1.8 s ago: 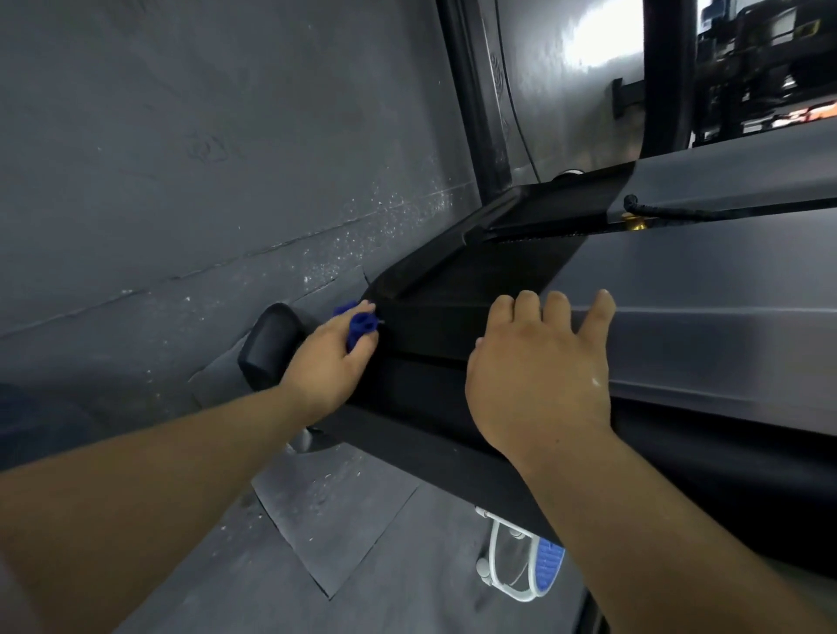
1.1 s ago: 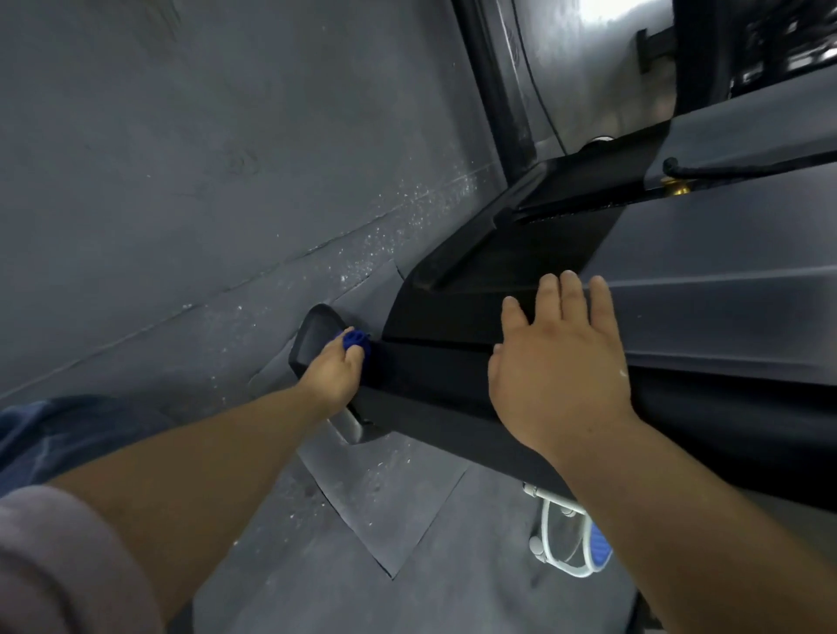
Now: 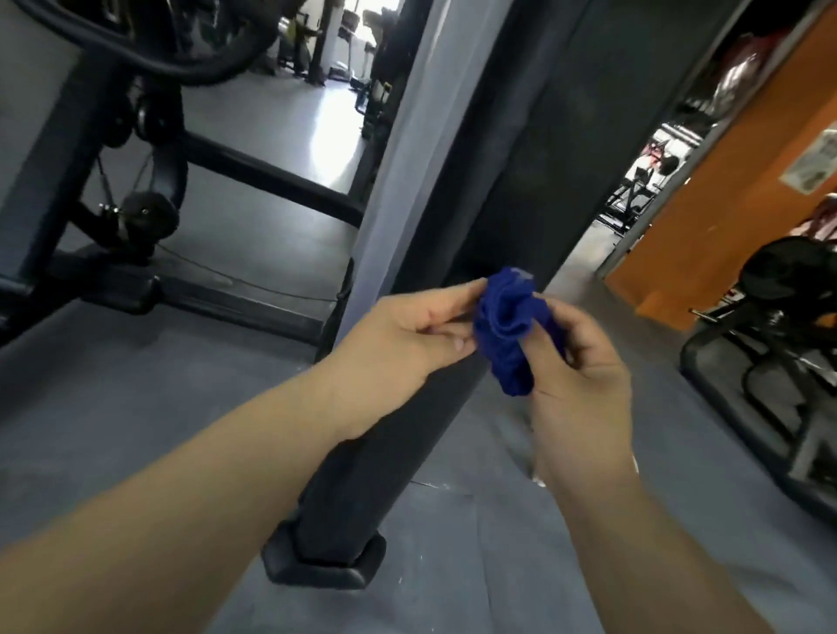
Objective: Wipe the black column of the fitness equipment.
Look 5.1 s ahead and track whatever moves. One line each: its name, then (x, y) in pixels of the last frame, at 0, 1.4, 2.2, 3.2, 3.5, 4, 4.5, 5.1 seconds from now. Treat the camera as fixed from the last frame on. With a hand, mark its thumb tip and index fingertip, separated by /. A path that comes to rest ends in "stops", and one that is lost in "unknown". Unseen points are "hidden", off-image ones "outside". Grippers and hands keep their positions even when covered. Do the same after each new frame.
blue cleaning cloth: (510, 329) (533, 235) (390, 371) (352, 383) (488, 327) (519, 310) (532, 308) (480, 393)
left hand: (465, 341)/(502, 289) (427, 218)/(487, 112) (388, 368)/(442, 328) (349, 384)/(359, 351) (447, 353)/(484, 330) (468, 330)/(502, 315) (471, 325)/(524, 318) (451, 416)/(501, 383)
right hand: (515, 319)/(526, 293) (532, 251)/(543, 220) (417, 366)/(411, 340) (474, 386)/(499, 349) (487, 403)/(509, 368) (478, 404)/(493, 372) (482, 403)/(487, 376) (507, 394)/(485, 370)

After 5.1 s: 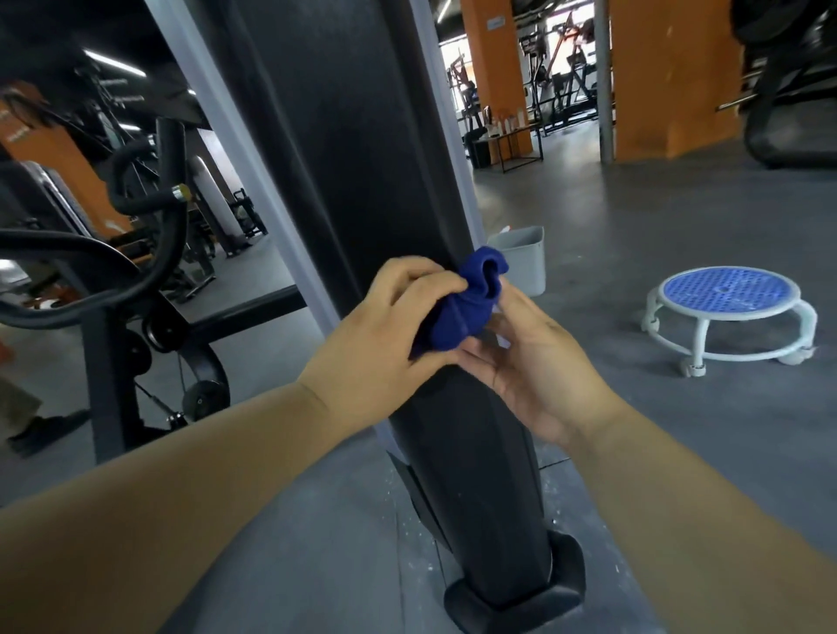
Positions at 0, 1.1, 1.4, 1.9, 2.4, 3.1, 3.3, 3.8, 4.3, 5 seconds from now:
blue cleaning cloth: (463, 306) (446, 452) (448, 474) (474, 463) (484, 447) (460, 322) (463, 328) (453, 320) (479, 430) (435, 462)
left hand: (456, 351)/(465, 276) (367, 369)/(387, 299) (378, 377)/(387, 300) (389, 393)/(400, 319) (383, 395)/(400, 322) (392, 309)/(410, 217) (397, 311)/(409, 221) (405, 305)/(407, 223) (395, 407)/(414, 335) (402, 499)/(392, 416)
right hand: (490, 285)/(456, 284) (455, 436)/(444, 424) (453, 443)/(446, 432) (485, 456)/(474, 435) (500, 435)/(491, 417) (482, 286)/(483, 266) (480, 305)/(484, 273) (461, 319)/(465, 270) (481, 426)/(471, 401) (429, 438)/(426, 419)

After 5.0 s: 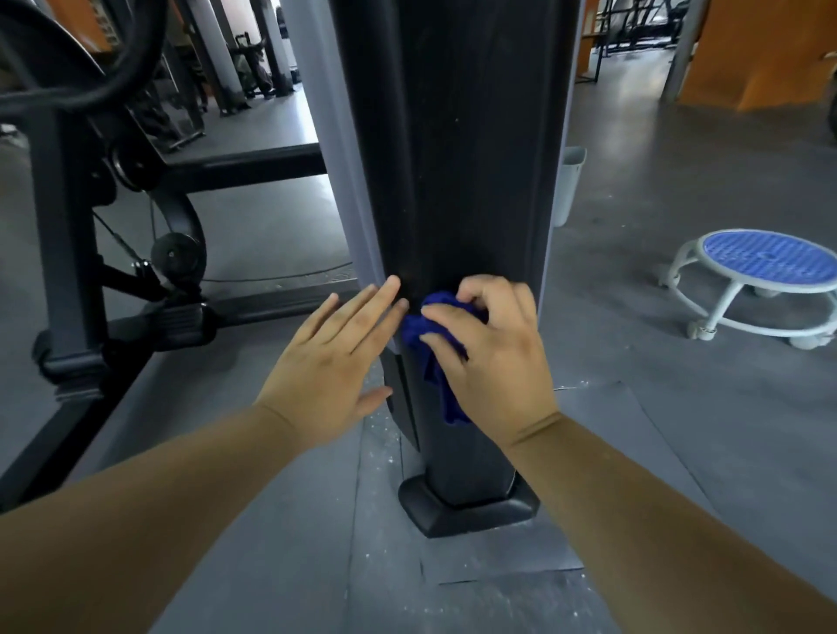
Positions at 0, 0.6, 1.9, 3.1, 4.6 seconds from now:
blue cleaning cloth: (438, 353) (455, 424) (490, 412) (474, 480) (460, 431)
left hand: (387, 388)/(396, 291) (455, 468)/(458, 367) (411, 446)/(424, 355) (419, 510)/(418, 418) (411, 489)/(418, 416)
right hand: (437, 325)/(438, 303) (458, 388)/(457, 370) (503, 420)/(492, 398) (486, 475)/(474, 460) (479, 429)/(472, 402)

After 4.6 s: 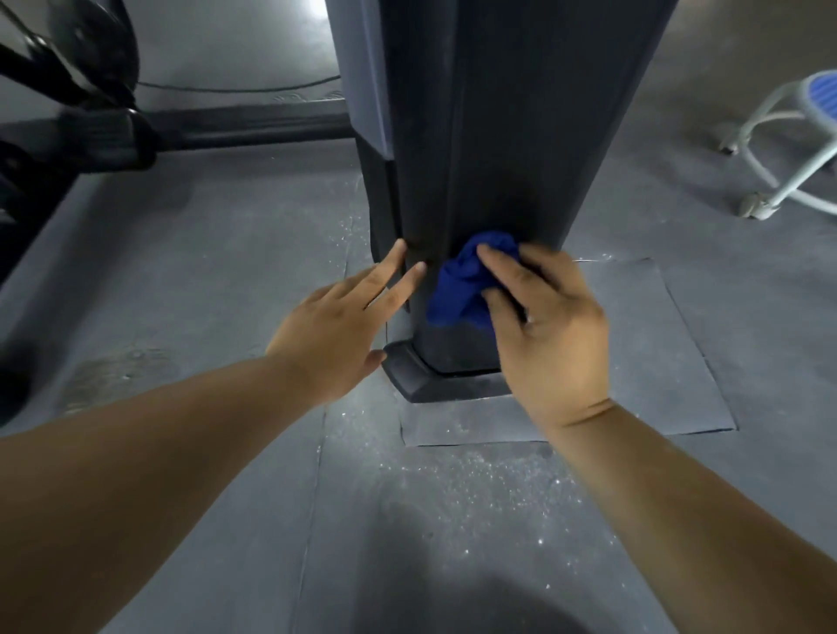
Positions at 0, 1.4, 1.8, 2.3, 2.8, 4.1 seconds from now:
blue cleaning cloth: (471, 281) (616, 135) hidden hidden hidden hidden
left hand: (396, 351)/(414, 257) (399, 225)/(452, 94) unknown
right hand: (499, 280)/(493, 243) (666, 156)/(663, 82) unknown

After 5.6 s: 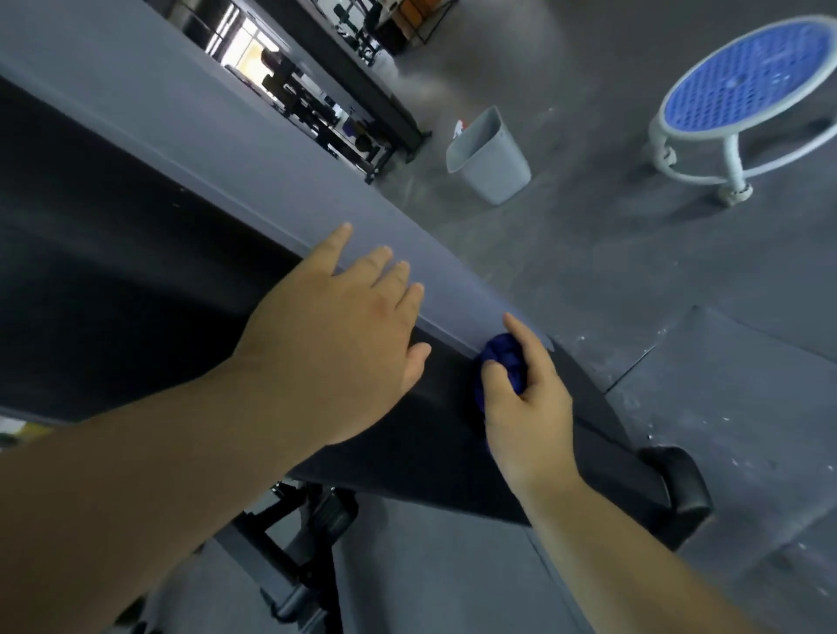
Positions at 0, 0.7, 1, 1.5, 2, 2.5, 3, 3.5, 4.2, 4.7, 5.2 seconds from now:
blue cleaning cloth: (501, 366) (581, 434) (631, 461) (642, 473) (646, 473) (648, 459) (667, 444) (682, 478) (695, 548) (689, 497) (690, 560)
left hand: (426, 328)/(418, 267) (559, 440)/(563, 374) (590, 469)/(594, 410) (606, 478)/(617, 431) (614, 487)/(630, 431) (621, 481)/(627, 431) (628, 481)/(633, 433) (630, 478)/(636, 435) (644, 498)/(648, 458) (712, 543)/(707, 490) (646, 605)/(662, 586)
right hand: (488, 363)/(498, 317) (571, 426)/(576, 407) (627, 462)/(629, 439) (645, 484)/(642, 460) (656, 477)/(645, 453) (662, 467)/(648, 452) (661, 466)/(641, 444) (690, 497)/(672, 467) (701, 577)/(680, 533) (724, 505)/(683, 487) (704, 516)/(687, 497)

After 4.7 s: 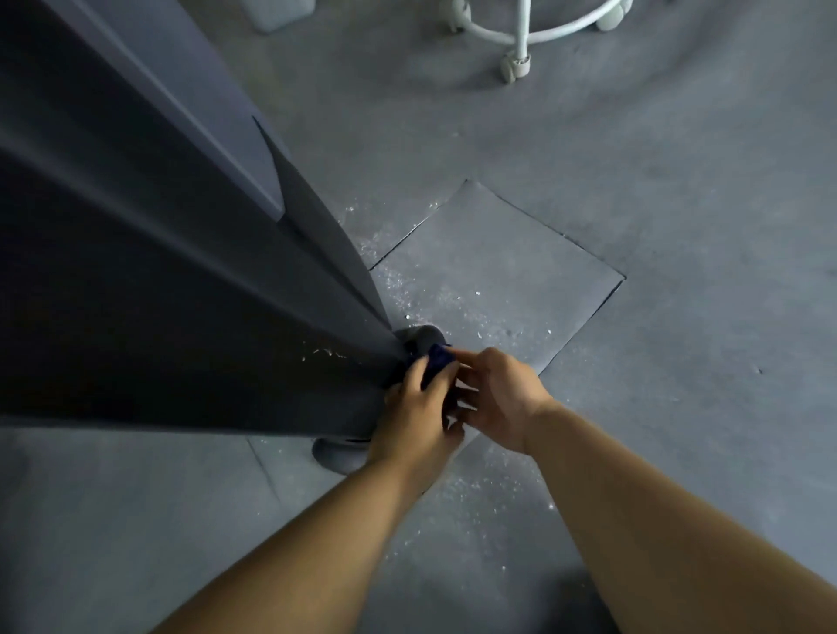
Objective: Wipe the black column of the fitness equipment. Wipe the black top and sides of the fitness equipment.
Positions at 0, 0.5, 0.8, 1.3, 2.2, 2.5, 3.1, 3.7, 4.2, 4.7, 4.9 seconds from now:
blue cleaning cloth: (438, 367) (429, 437) (329, 490) (317, 454) (413, 485) (464, 418) outside hidden hidden hidden hidden
left hand: (452, 413)/(456, 358) (381, 495)/(399, 470) (332, 538)/(321, 507) (343, 465)/(325, 446) (405, 515)/(412, 496) (460, 426)/(458, 402) outside unknown
right hand: (470, 370)/(434, 356) (449, 387)/(435, 371) (425, 434)/(419, 387) (421, 449)/(419, 390) (428, 441)/(417, 393) (464, 374)/(463, 393) outside unknown

